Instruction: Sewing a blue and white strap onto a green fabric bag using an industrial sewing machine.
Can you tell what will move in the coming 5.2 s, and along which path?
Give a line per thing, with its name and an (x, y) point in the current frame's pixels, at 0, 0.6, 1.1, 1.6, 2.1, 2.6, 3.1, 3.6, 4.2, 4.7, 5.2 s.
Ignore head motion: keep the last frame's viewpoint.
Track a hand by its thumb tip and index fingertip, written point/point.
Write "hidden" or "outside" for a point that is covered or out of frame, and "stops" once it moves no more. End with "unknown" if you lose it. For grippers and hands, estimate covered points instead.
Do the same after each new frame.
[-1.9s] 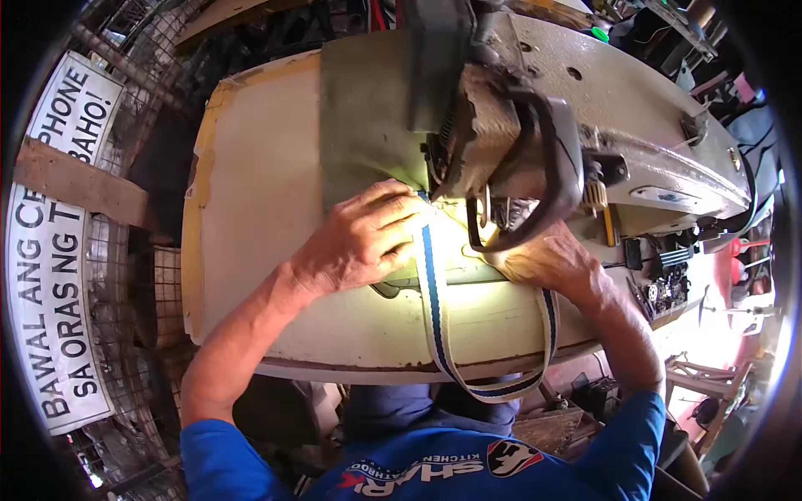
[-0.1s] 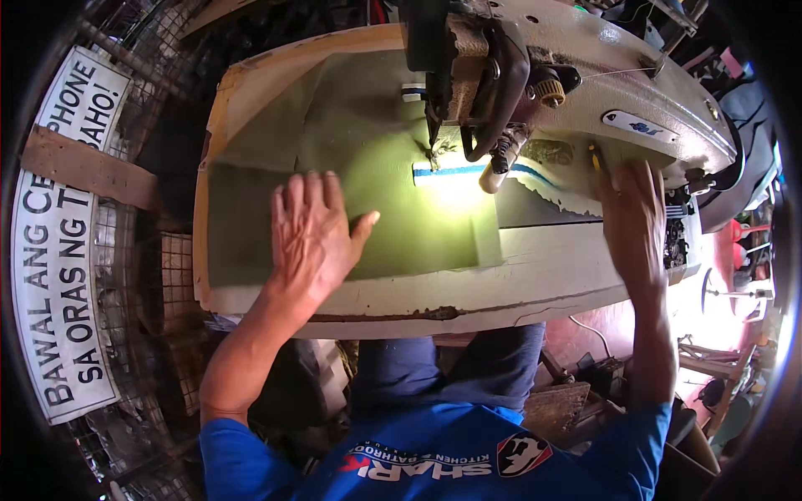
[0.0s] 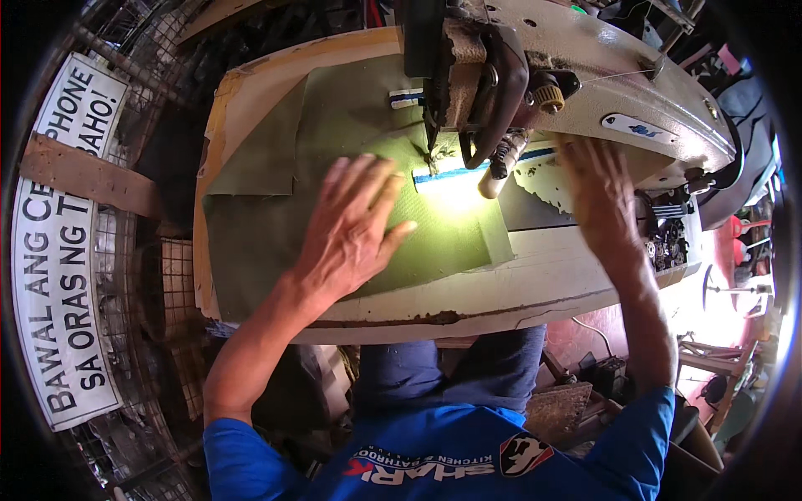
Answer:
green fabric bag panel: (345, 182) (334, 174) (340, 169) (344, 171) (337, 177) (339, 173) (343, 179) (345, 160) (334, 161) stops
blue and white strap: (539, 154) (546, 159) (555, 159) (549, 158) (547, 159) (548, 160) (544, 162) (402, 82) (552, 154) (551, 155) (428, 159)
left hand: (399, 220)/(387, 174) (419, 232)/(425, 191) (415, 225)/(426, 184) (414, 221)/(427, 185) (415, 225)/(425, 187) (414, 228)/(428, 185) (412, 229)/(426, 182) (412, 216)/(424, 169) (410, 215)/(425, 166) (412, 219)/(425, 166) (421, 172)/(432, 123)
right hand: (578, 173)/(567, 143) (455, 232)/(454, 195) (457, 238)/(456, 192) (644, 227)/(668, 209) (643, 228)/(658, 213) (644, 229)/(658, 214) (481, 232)/(479, 204) (486, 232)/(487, 208) (639, 234)/(658, 216) (718, 175)/(739, 158) (741, 146)/(737, 122)

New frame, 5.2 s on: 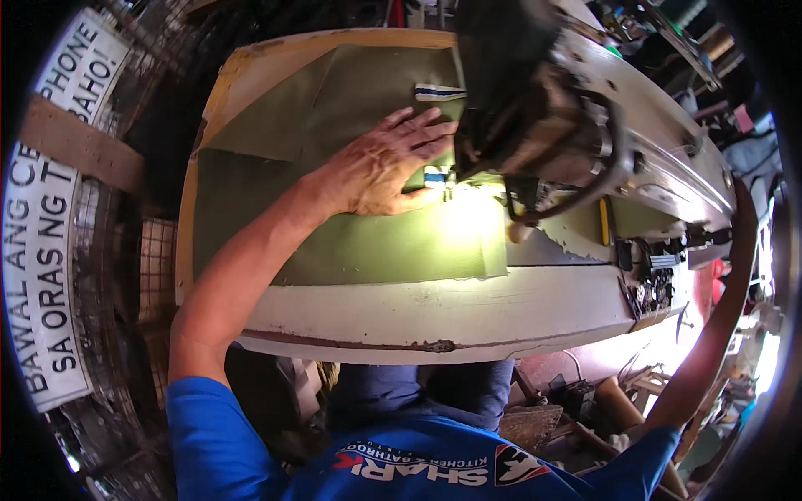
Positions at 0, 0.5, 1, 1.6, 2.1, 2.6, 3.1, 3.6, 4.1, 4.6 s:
green fabric bag panel: (345, 169) (296, 244) (292, 264) (317, 269) (300, 278) (300, 273) (297, 277) (290, 272) (298, 273) (326, 281)
blue and white strap: (439, 177) (350, 139) (361, 57) (408, 64) (399, 64) (398, 66) (395, 63) (394, 60) (400, 60) (422, 63)
metal thread snips: (629, 297) (629, 297) (629, 297) (582, 291) (405, 239) (424, 264) (388, 244) (328, 200) (306, 187) (509, 326)
small black square piece: (624, 256) (624, 256) (624, 256) (556, 269) (503, 289) (503, 289) (503, 289) (503, 289) (503, 289) (498, 294)
left hand: (432, 191)/(451, 142) (311, 207)/(306, 156) (333, 236)/(336, 202) (384, 212)/(382, 209) (389, 227)/(386, 216) (337, 220)/(342, 210) (349, 206)/(349, 197) (281, 136)/(284, 136) (285, 140)/(287, 141) (288, 145)/(290, 124)
right hand: (740, 204)/(740, 180) (711, 166)/(717, 146) (663, 284)/(673, 267) (584, 303)/(581, 282) (398, 250)/(414, 235) (409, 275)/(424, 258) (381, 246)/(388, 236) (319, 207)/(332, 191) (305, 192)/(314, 176) (496, 326)/(511, 301)

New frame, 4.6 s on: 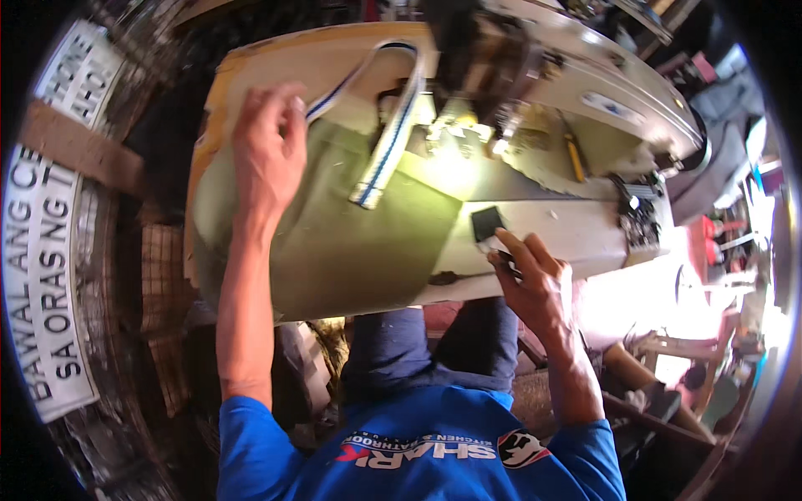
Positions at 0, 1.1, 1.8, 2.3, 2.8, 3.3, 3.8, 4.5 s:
green fabric bag panel: (332, 225) (273, 222) (244, 226) (257, 245) (323, 242) (317, 245) stops
blue and white strap: (399, 44) (344, 66) (344, 66) (380, 102) (402, 105) stops
metal thread snips: (504, 258) hidden (308, 205) (337, 217) (428, 268) (410, 219) (398, 230) (369, 234)
small black square piece: (487, 224) (601, 192) stops
left hand: (296, 109)/(297, 92) (261, 155)/(259, 151) (195, 204)/(222, 185) (200, 234)/(232, 207) (290, 211)/(320, 201) (268, 221)/(298, 203) (264, 220)/(295, 203) (260, 227)/(291, 207)
right hand: (492, 259)/(501, 231) (588, 206)/(605, 184) (308, 215)/(312, 212) (316, 231)/(322, 214) (404, 264)/(419, 226) (402, 236)/(415, 209) (392, 245)/(406, 214) (373, 252)/(383, 229)

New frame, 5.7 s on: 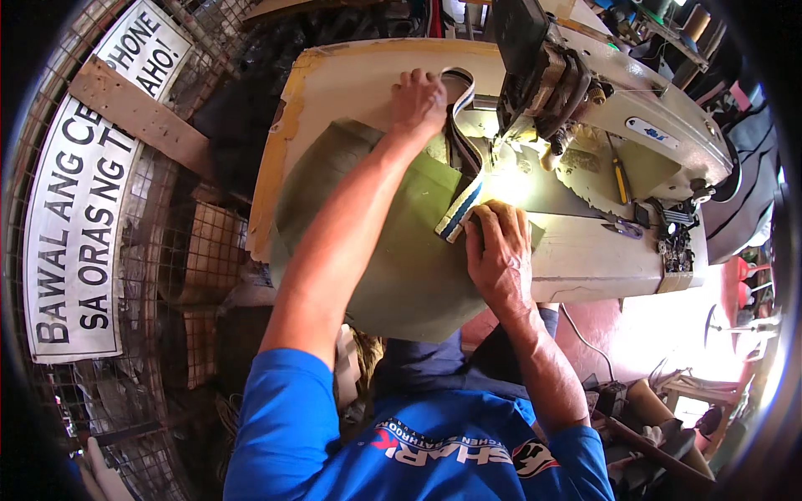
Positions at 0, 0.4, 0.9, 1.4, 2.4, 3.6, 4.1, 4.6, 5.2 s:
green fabric bag panel: (401, 244) (391, 249) (390, 236) (392, 238) (391, 264) (392, 237) (398, 245) (403, 235) (404, 231)
blue and white strap: (457, 88) (311, 218) (357, 330) (357, 330) (328, 224) (374, 267) stops
left hand: (439, 96)/(423, 83) (282, 207)/(309, 201) (355, 153)/(370, 135) (347, 150)/(349, 143) (500, 190)/(497, 169) (485, 209)/(493, 160) (466, 179)/(465, 142) (466, 171)/(468, 139) (468, 169)/(477, 141)
right hand: (474, 225)/(481, 210) (477, 224)/(489, 201) (440, 195)/(446, 178) (435, 201)/(441, 188) (475, 322)/(484, 285) (494, 231)/(499, 198) (491, 227)/(498, 187) (489, 215)/(495, 178) (489, 214)/(496, 178)

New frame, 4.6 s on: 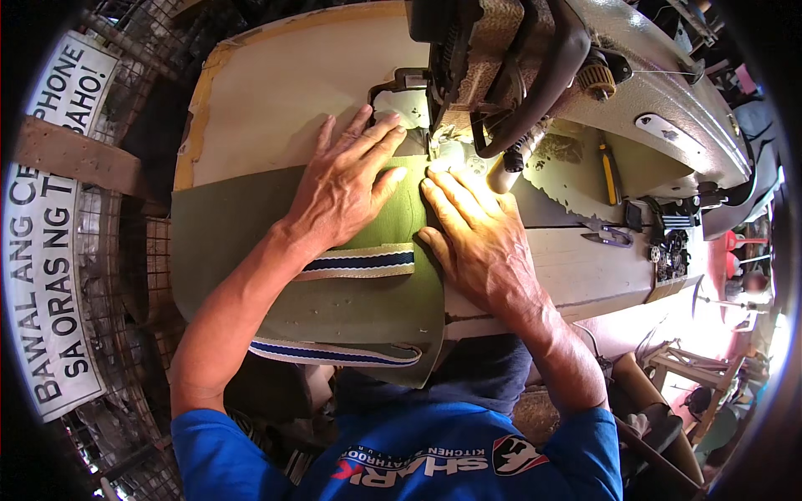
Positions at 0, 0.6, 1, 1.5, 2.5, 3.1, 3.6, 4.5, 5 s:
green fabric bag panel: (320, 269) (319, 266) (318, 269) (321, 258) (314, 260) (312, 238) (315, 226) (311, 202) (312, 194)
blue and white strap: (269, 347) (269, 347) (269, 347) (269, 347) (230, 302) (225, 276) (222, 257) (221, 219) (223, 209)
left hand: (398, 173)/(399, 131) (400, 172)/(409, 135) (411, 191)/(425, 164) (408, 185)/(422, 165) (426, 266)/(431, 213) (426, 236)/(429, 183) (428, 236)/(427, 179) (428, 230)/(422, 166) (429, 252)/(429, 195)
right hand: (426, 234)/(435, 184) (428, 232)/(435, 183) (434, 237)/(438, 190) (433, 236)/(438, 191) (459, 208)/(450, 175) stops

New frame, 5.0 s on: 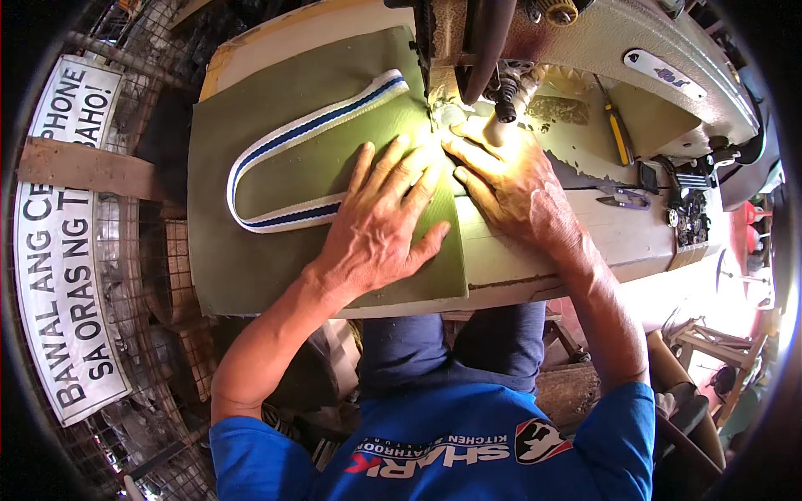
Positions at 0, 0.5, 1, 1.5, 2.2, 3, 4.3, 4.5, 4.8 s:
green fabric bag panel: (320, 173) (319, 149) (313, 138) (310, 147) (296, 147) (306, 127) (281, 115) (274, 145) (264, 166)
blue and white strap: (234, 194) (234, 162) (234, 146) (234, 141) (234, 141) (234, 141) (234, 141) (201, 168) (184, 168)
left hand: (441, 222)/(436, 164) (436, 203)/(435, 151) (418, 183)/(436, 148) (422, 213)/(452, 186) (418, 201)/(444, 175) (420, 189)/(432, 156) (412, 71)/(414, 53) (365, 67)/(356, 54) (280, 72)/(274, 66)
right hand: (466, 175)/(458, 144) (468, 175)/(461, 145) (468, 174)/(459, 142) (469, 186)/(455, 155) (476, 240)/(457, 209) (482, 228)/(459, 190) (745, 178)/(748, 167) unknown

